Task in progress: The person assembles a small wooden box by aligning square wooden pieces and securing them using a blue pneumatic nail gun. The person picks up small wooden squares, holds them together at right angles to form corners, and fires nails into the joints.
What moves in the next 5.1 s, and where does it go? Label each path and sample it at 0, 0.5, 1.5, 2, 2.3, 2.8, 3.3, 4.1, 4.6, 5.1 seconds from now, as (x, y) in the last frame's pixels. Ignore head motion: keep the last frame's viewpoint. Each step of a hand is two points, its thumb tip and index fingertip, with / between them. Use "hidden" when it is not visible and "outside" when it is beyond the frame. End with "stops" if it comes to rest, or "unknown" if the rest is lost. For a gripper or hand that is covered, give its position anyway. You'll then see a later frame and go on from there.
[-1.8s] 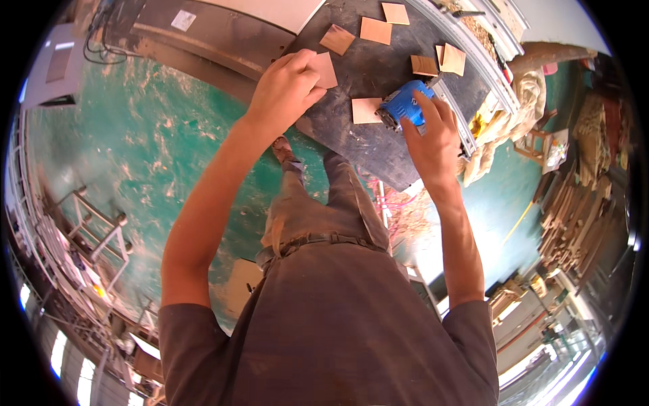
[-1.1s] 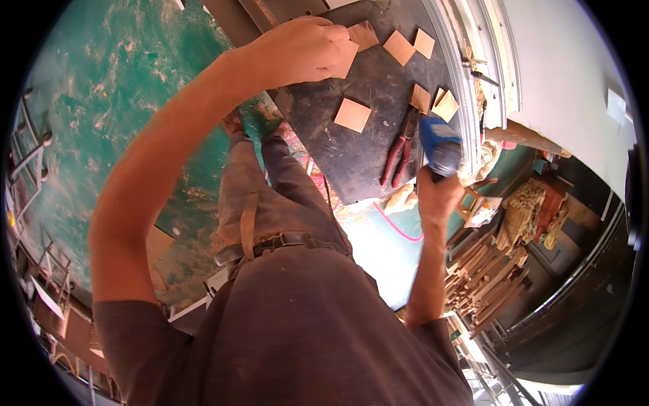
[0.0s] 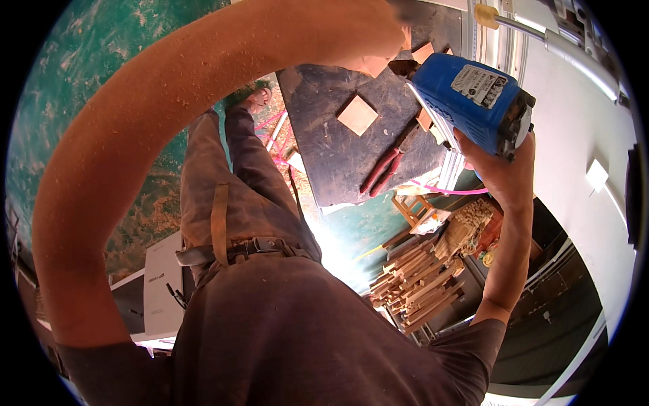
small wooden box: (373, 62) (371, 63) (371, 64) (370, 63) (371, 64) (371, 64) (371, 64) (372, 66) (375, 53) (450, 138)
blue pneumatic nail gun: (469, 104) (468, 102) (468, 101) (466, 97) (467, 97) (468, 99) (468, 98) (470, 100) (514, 166) (405, 148)
left hand: (366, 55)/(359, 45) (371, 57)/(370, 42) (369, 56)/(375, 40) (375, 62)/(388, 46) (371, 61)/(387, 45) (369, 61)/(382, 46) (366, 58)/(369, 47) (373, 63)/(380, 49) (361, 58)/(368, 43) (419, 177)/(424, 120)
right hand: (459, 129)/(466, 107) (457, 126)/(465, 105) (460, 131)/(464, 111) (458, 130)/(464, 109) (457, 129)/(463, 108) (458, 132)/(463, 109) (458, 130)/(462, 109) (457, 130)/(462, 110) (495, 180)/(499, 173) (395, 169)/(420, 157)

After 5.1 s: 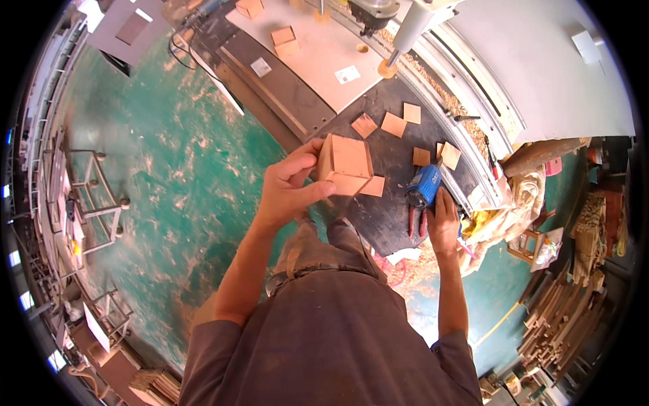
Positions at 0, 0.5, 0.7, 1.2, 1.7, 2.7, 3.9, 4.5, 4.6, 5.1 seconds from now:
small wooden box: (345, 164) (354, 193) (345, 191) (290, 177) (273, 159) (281, 138) (314, 153) (331, 162) (330, 159) (328, 157)
red-handled pliers: (417, 217) (417, 217) (417, 217) (417, 217) (417, 217) (417, 217) (417, 217) (417, 217) (417, 217) (384, 225)
left hand: (333, 186)/(330, 166) (336, 189)/(352, 168) (321, 193)/(339, 167) (282, 161)/(301, 154) (260, 148)/(285, 129) (282, 124)/(312, 138) (304, 153)/(311, 121) (327, 175)/(335, 143) (329, 172)/(335, 141) (335, 169)/(332, 137)
right hand: (432, 208)/(440, 188) (394, 208)/(413, 179) (345, 217)/(374, 175) (283, 203)/(323, 166) (269, 187)/(299, 168) (276, 175)/(318, 140) (314, 173)/(330, 171) (401, 221)/(426, 223) (404, 220)/(428, 220) (375, 231)/(373, 228)

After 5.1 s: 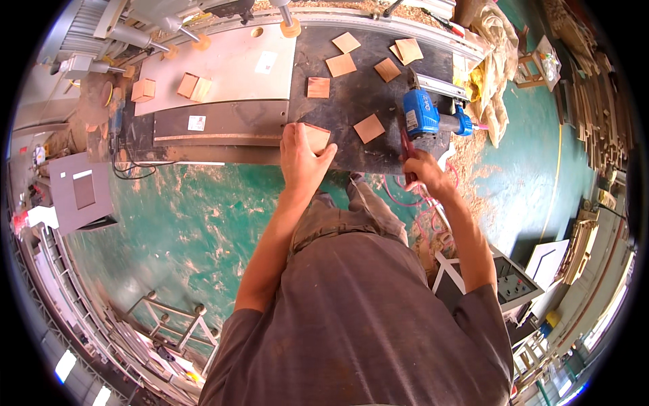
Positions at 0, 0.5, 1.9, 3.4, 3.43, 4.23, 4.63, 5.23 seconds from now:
small wooden box: (314, 139) (318, 140) (320, 140) (281, 166) (279, 169) (275, 188) (297, 184) (311, 171)
red-handled pliers: (409, 154) (363, 160) (350, 146) (384, 129) stops
left hand: (329, 143)/(302, 122) (312, 121)/(302, 118) (318, 123)/(308, 122) (267, 179)/(289, 133) (259, 179)/(286, 133) (258, 162)/(294, 155) (273, 162)/(311, 156) (282, 162)/(303, 144)
right hand: (405, 164)/(402, 162) (370, 183)/(374, 170) (366, 170)/(367, 158) (392, 150)/(403, 129) (391, 148)/(402, 128) (297, 174)/(293, 163) (322, 149)/(323, 142) (328, 180)/(332, 141)

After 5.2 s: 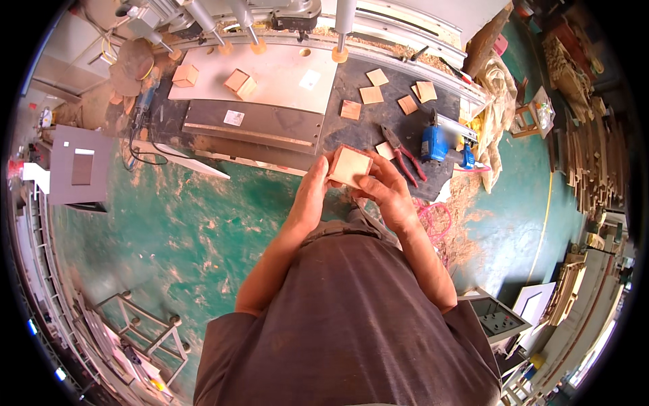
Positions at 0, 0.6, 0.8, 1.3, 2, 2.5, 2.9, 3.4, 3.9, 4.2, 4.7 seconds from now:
small wooden box: (350, 167) (330, 166) (304, 159) (241, 145) (213, 61) stops
reddish grained wooden square: (351, 110) (351, 110) (351, 110) (351, 110) (351, 110) (351, 110) (351, 110) (355, 117) (359, 125) (374, 127) (381, 134)
light wooden square: (426, 91) (426, 91) (426, 91) (426, 91) (426, 91) (426, 91) (421, 91) (436, 127) (410, 121) (413, 126) (422, 133)
left hand: (322, 159)/(338, 151) (336, 184)/(319, 158) (316, 175)/(298, 157) (236, 143)/(242, 144) (211, 87)/(207, 92) (298, 188)/(289, 179) (346, 150)/(335, 136) (356, 118)/(350, 110) (352, 109)/(357, 106) (358, 106)/(376, 106) (367, 118)/(382, 115)
right hand: (362, 177)/(364, 151) (383, 174)/(363, 174) (381, 188)/(366, 188) (373, 205)/(364, 203) (402, 217)/(394, 212) (432, 114)/(436, 109) (414, 94)/(427, 89) (442, 130)/(434, 130) (414, 139)/(407, 135) (422, 140)/(412, 138) (427, 143)/(417, 143)

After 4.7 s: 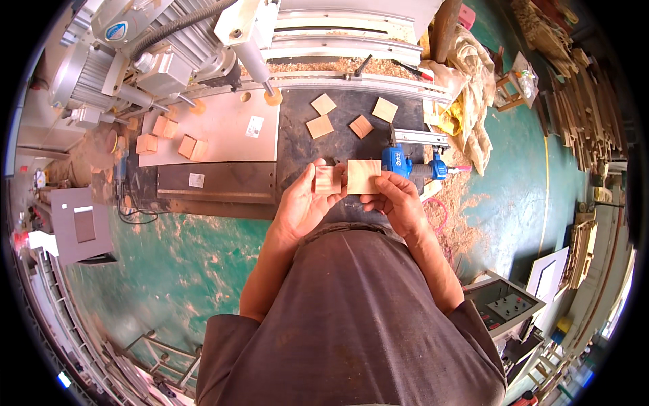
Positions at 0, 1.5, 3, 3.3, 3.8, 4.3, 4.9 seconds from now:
reddish grained wooden square: (328, 180) (297, 196) (289, 192) (309, 192) (326, 206) stops
light wooden square: (364, 177) (360, 127) stops
tan wooden square: (319, 127) (319, 127) (333, 163) (336, 188) (341, 209) stops
left hand: (309, 166)/(323, 161) (279, 190)/(295, 184) (276, 189)/(289, 180) (305, 197)/(310, 180) (325, 221)/(333, 208) (326, 217)/(336, 215) (326, 209)/(337, 207)
right hand: (380, 176)/(370, 177) (377, 121)/(378, 111) (338, 164)/(328, 159) (352, 188)/(333, 184) (346, 225)/(341, 196) (346, 229)/(334, 204) (344, 226)/(331, 202)

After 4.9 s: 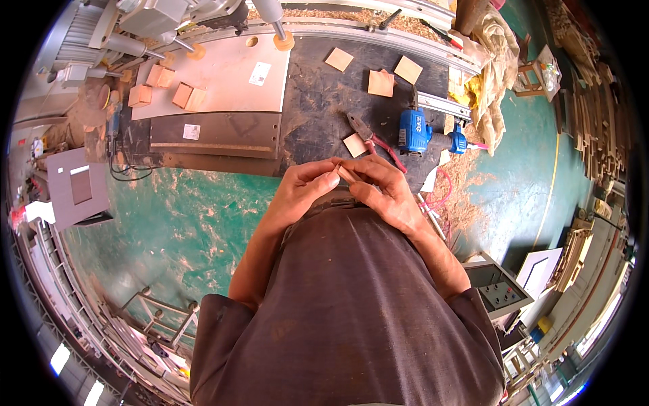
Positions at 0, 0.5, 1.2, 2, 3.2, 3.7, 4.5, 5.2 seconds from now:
reddish grained wooden square: (336, 171) (338, 169) (336, 164) (331, 185) (315, 181) (316, 191) (326, 177) (333, 179)
tan wooden square: (349, 176) (352, 172) (365, 166) (342, 176) (354, 152) (351, 167) (344, 181) (351, 177)
left hand: (336, 172)/(347, 170) (340, 175)/(348, 165) (335, 173)/(343, 166) (315, 157)/(337, 167) (300, 156)/(325, 154) (315, 173)/(320, 168) (326, 183)/(326, 162) (341, 199)/(346, 184)
right hand: (354, 193)/(341, 163) (359, 184)/(351, 159) (374, 183)/(362, 146) (348, 179)/(340, 168) (353, 170)/(366, 130) (357, 189)/(359, 152) (353, 203)/(347, 172) (353, 196)/(352, 170)

